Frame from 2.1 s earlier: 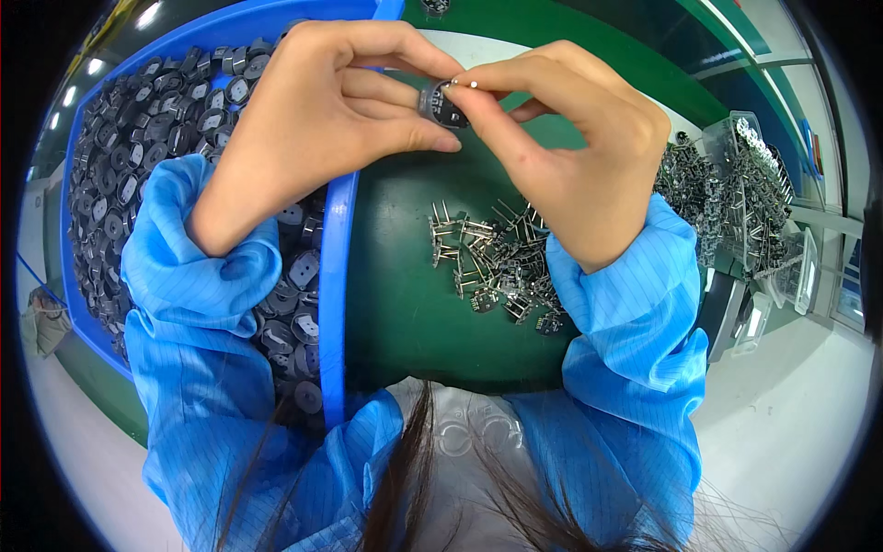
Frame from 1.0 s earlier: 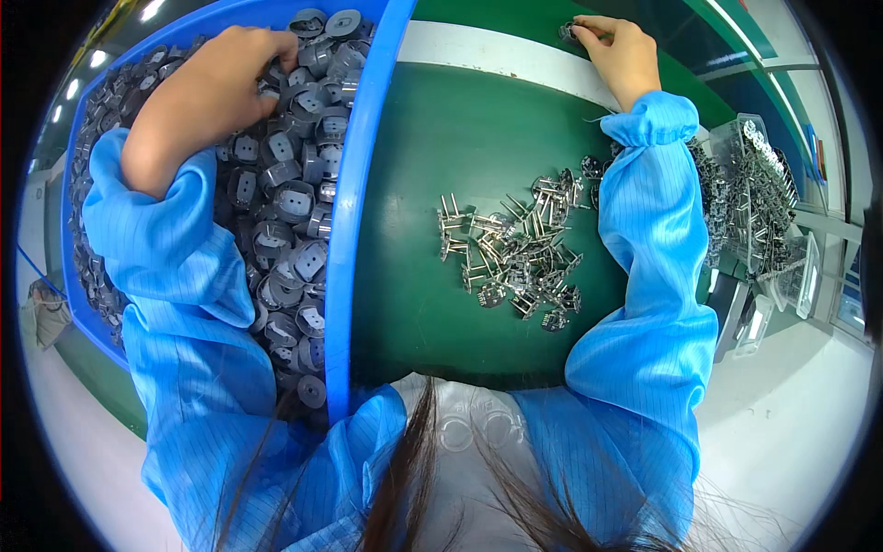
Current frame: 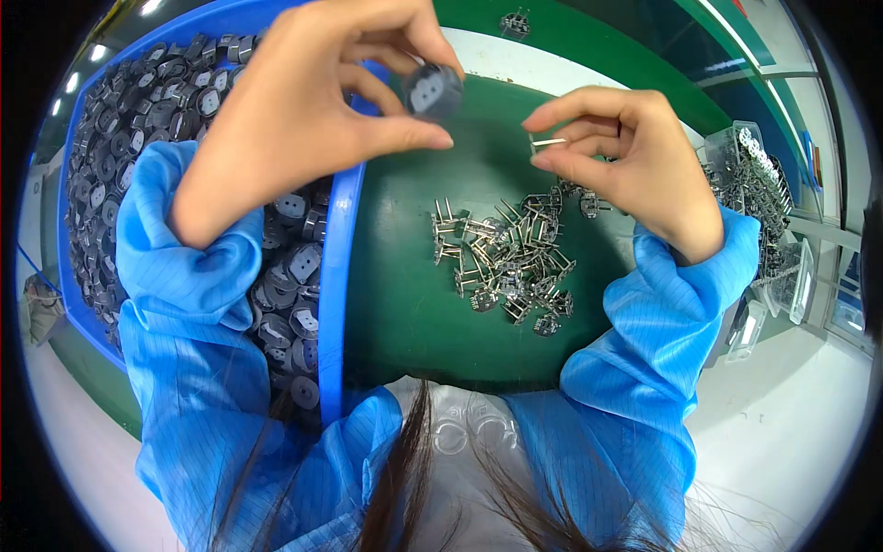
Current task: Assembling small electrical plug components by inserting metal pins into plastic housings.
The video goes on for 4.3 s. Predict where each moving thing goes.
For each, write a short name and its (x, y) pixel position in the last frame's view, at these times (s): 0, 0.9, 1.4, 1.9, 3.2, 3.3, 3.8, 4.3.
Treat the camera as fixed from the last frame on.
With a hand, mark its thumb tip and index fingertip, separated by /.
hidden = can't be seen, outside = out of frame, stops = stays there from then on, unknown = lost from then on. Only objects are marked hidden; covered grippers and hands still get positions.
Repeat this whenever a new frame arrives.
gray plastic plug housing: (432, 92) (416, 61) (473, 118) (471, 121) (562, 46) stops
round circuit board with two metal pins: (538, 145) (509, 110) (485, 121) (477, 125) (564, 43) stops
gray plastic plug housing: hidden hidden hidden hidden hidden (311, 44) (468, 98) (473, 121)
round circuit board with two metal pins: hidden hidden hidden hidden (615, 158) (619, 167) (544, 74) (487, 120)
left hand: (432, 138)/(439, 69) (436, 109)/(425, 67) (444, 152)/(466, 90) (436, 139)/(460, 101) (294, 62)/(285, 45) (292, 53)/(271, 39) (448, 131)/(482, 72) (446, 154)/(490, 93)
right hand: (549, 163)/(540, 136) (529, 98)/(531, 59) (510, 111)/(502, 80) (495, 115)/(474, 86) (622, 150)/(633, 134) (620, 160)/(635, 152) (554, 115)/(556, 99) (517, 120)/(503, 88)

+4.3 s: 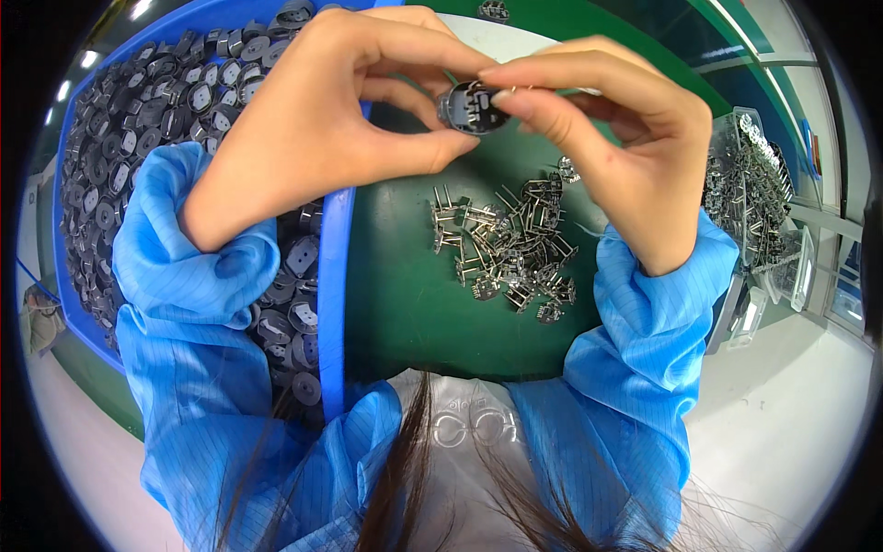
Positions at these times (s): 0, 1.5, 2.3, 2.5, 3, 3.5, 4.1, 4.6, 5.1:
gray plastic plug housing: (469, 108) (444, 53) (518, 62) (462, 104) (472, 47) (489, 57) (475, 68) (477, 102) hidden
round circuit board with two metal pins: (483, 106) (451, 65) (523, 62) (470, 104) (467, 61) (489, 72) (482, 82) (482, 102) hidden
left hand: (442, 143)/(486, 78) (412, 86)/(401, 36) (358, 29)/outside (399, 84)/(401, 10) (404, 92)/(411, 25) (444, 124)/(474, 28) (470, 110)/outside (431, 138)/(471, 58) (240, 73)/(253, 37)
right hand: (515, 105)/(500, 73) (453, 71)/(435, 12) (536, 66)/(515, 41) (489, 100)/(458, 73) (474, 87)/(475, 24) (502, 76)/(512, 34) (491, 82)/(492, 46) (495, 107)/(476, 71) (571, 11)/outside

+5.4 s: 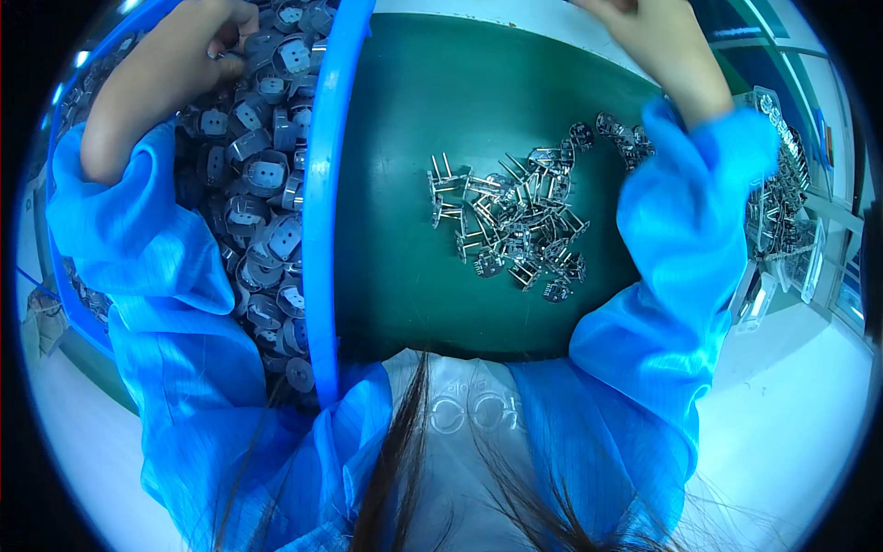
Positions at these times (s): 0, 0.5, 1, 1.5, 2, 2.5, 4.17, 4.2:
gray plastic plug housing: (237, 50) (447, 106) (477, 115) (482, 118) (480, 116) (465, 103) hidden hidden
round circuit board with two metal pins: hidden (561, 131) (503, 131) (491, 118) (492, 117) (472, 103) hidden hidden
left hand: (229, 61)/(245, 22) (410, 140)/(463, 83) (464, 163)/(482, 76) (466, 151)/(472, 87) (455, 151)/(460, 88) (446, 137)/(458, 84) (214, 112)/(244, 48) (212, 116)/(241, 52)
right hand: (591, 26)/(603, 10) (566, 139)/(556, 119) (527, 123)/(521, 100) (509, 94)/(508, 67) (507, 99)/(514, 74) (498, 85)/(499, 61) (622, 81)/(594, 40) (620, 113)/(587, 80)

